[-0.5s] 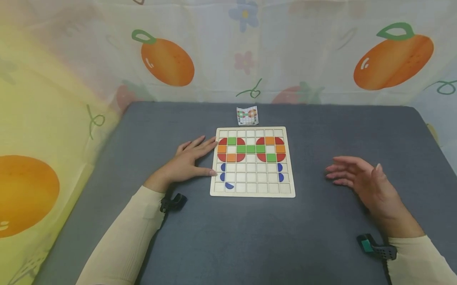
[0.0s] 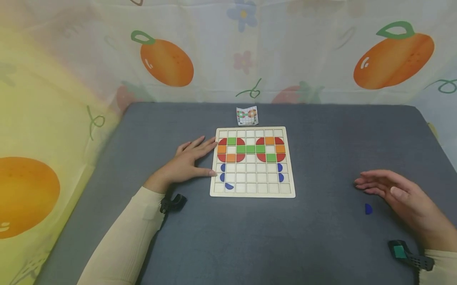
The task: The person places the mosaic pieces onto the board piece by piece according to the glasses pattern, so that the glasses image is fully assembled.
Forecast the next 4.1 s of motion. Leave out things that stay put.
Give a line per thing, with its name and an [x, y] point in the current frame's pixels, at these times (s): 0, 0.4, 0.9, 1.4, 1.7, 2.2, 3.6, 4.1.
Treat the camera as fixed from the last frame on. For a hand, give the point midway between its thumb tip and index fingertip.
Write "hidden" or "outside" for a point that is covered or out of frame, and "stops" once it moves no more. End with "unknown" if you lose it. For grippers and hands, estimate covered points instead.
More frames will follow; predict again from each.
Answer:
blue semicircle mosaic piece: [368, 209] [368, 209] [366, 206] [362, 199] [358, 194] [341, 188] [274, 187] hidden
right hand: [365, 177] [360, 198] [357, 205] [355, 199] [352, 196] [336, 191] [269, 189] unknown

